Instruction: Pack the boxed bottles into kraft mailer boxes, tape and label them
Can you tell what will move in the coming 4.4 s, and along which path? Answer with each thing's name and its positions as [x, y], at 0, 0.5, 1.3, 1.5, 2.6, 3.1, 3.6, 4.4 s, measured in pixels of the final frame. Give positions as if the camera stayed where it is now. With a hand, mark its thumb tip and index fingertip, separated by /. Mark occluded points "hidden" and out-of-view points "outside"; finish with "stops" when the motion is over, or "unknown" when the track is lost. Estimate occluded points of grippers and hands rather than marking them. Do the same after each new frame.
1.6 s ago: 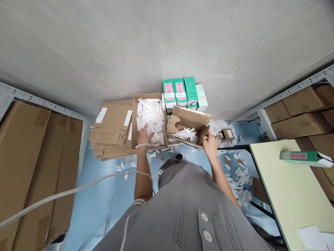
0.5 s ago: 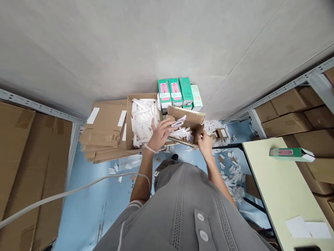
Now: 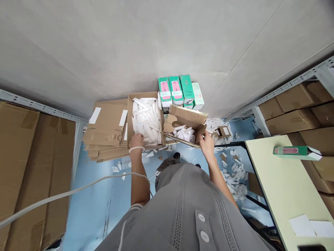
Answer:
kraft mailer box: [185, 127] [184, 127] [185, 126] [185, 126] [261, 159] [302, 197] [311, 192] [330, 193]
handful of white paper strips: hidden [139, 137] [170, 128] [182, 131] hidden hidden hidden hidden
left hand: [142, 137]/[143, 138] [143, 144]/[143, 144] [163, 135]/[168, 136] [164, 130]/[169, 130] [237, 147]/[231, 140] [281, 185]/[279, 177] [292, 181]/[296, 178] [315, 160]/[323, 151]
right hand: [202, 135]/[202, 130] [201, 135]/[202, 131] [201, 135]/[201, 131] [201, 136]/[201, 132] [274, 176]/[276, 167] [304, 217]/[307, 213] [310, 205]/[310, 208] outside

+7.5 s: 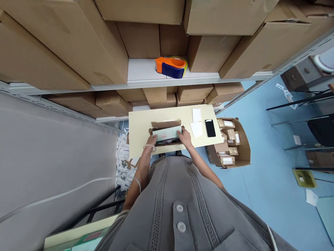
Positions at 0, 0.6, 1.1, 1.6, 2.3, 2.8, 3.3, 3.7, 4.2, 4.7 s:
left hand: [158, 134]/[158, 135] [156, 136]/[158, 132] [148, 146]/[150, 135] [158, 144]/[157, 136] [155, 139]/[156, 135] [155, 140]/[149, 128] [155, 140]/[150, 126] [154, 140]/[154, 132] [155, 140]/[154, 131] [155, 137]/[155, 128]
right hand: [178, 131]/[178, 130] [178, 136]/[177, 135] [191, 142]/[187, 131] [182, 146]/[182, 133] [181, 137]/[181, 134] [181, 137]/[183, 124] [181, 137]/[180, 130] [180, 137]/[180, 134] [181, 132]/[181, 134] [182, 127]/[181, 128]

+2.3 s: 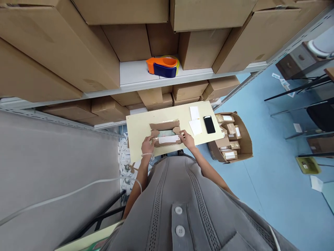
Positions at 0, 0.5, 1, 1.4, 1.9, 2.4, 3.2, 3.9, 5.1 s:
orange and blue tape dispenser: [163, 67] [163, 67] [163, 67] [163, 67] [163, 67] [163, 67] [163, 67] [174, 110] [175, 129]
left hand: [155, 141]/[155, 136] [155, 141]/[147, 131] [154, 141]/[148, 128] [154, 141]/[153, 134] [154, 142]/[153, 133] [154, 139]/[153, 130] unknown
right hand: [180, 136]/[180, 133] [180, 136]/[181, 123] [180, 136]/[179, 130] [179, 136]/[180, 133] [180, 131]/[181, 133] [180, 126]/[179, 127] [166, 74]/[168, 69] [178, 105]/[179, 112] [178, 119]/[181, 126]

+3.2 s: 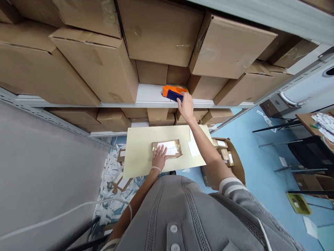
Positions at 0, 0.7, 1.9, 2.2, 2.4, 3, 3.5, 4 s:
orange and blue tape dispenser: [175, 93] [179, 129] [175, 148] [174, 145] [170, 145] [165, 146] stops
right hand: [178, 100]/[180, 96] [185, 126]/[184, 132] [181, 138]/[182, 145] [179, 139]/[182, 146] [175, 139]/[179, 145] [169, 139]/[173, 144] stops

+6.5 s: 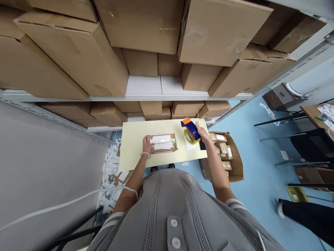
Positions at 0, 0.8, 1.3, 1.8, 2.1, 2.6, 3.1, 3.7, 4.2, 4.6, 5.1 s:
orange and blue tape dispenser: [190, 130] [159, 84] stops
left hand: [149, 139]/[149, 136] [149, 138]/[149, 136] [151, 140]/[148, 137] [157, 145]/[150, 139] [156, 142]/[151, 140] [156, 141]/[150, 141] [140, 138]/[146, 141] [149, 148]/[145, 149] [149, 147]/[145, 145] [138, 140]/[145, 140] [149, 143]/[147, 142]
right hand: [191, 122]/[190, 127] [158, 86]/[163, 82] [170, 137]/[177, 135] [167, 144]/[174, 139] [168, 141]/[174, 139] [167, 141]/[173, 140] unknown

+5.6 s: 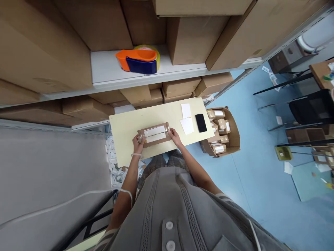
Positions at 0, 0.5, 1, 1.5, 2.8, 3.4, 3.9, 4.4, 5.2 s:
white shipping label sheet: [187, 125] [187, 125] [187, 125] [187, 125] [187, 125] [192, 124] [187, 125] [189, 125] [195, 139]
left hand: [144, 138]/[139, 135] [143, 138]/[139, 137] [144, 138]/[139, 138] [144, 139]/[140, 139] [145, 140]/[140, 138] [190, 130]/[187, 128] [189, 127]/[185, 126] [190, 131]/[188, 130] [188, 136]/[191, 136]
right hand: [169, 131]/[169, 130] [183, 128]/[188, 122] [183, 128]/[189, 122] [186, 130]/[186, 126] [188, 128]/[186, 127] [199, 129]/[197, 129] [193, 132]/[193, 129] [192, 133]/[191, 129] [194, 133]/[194, 133]

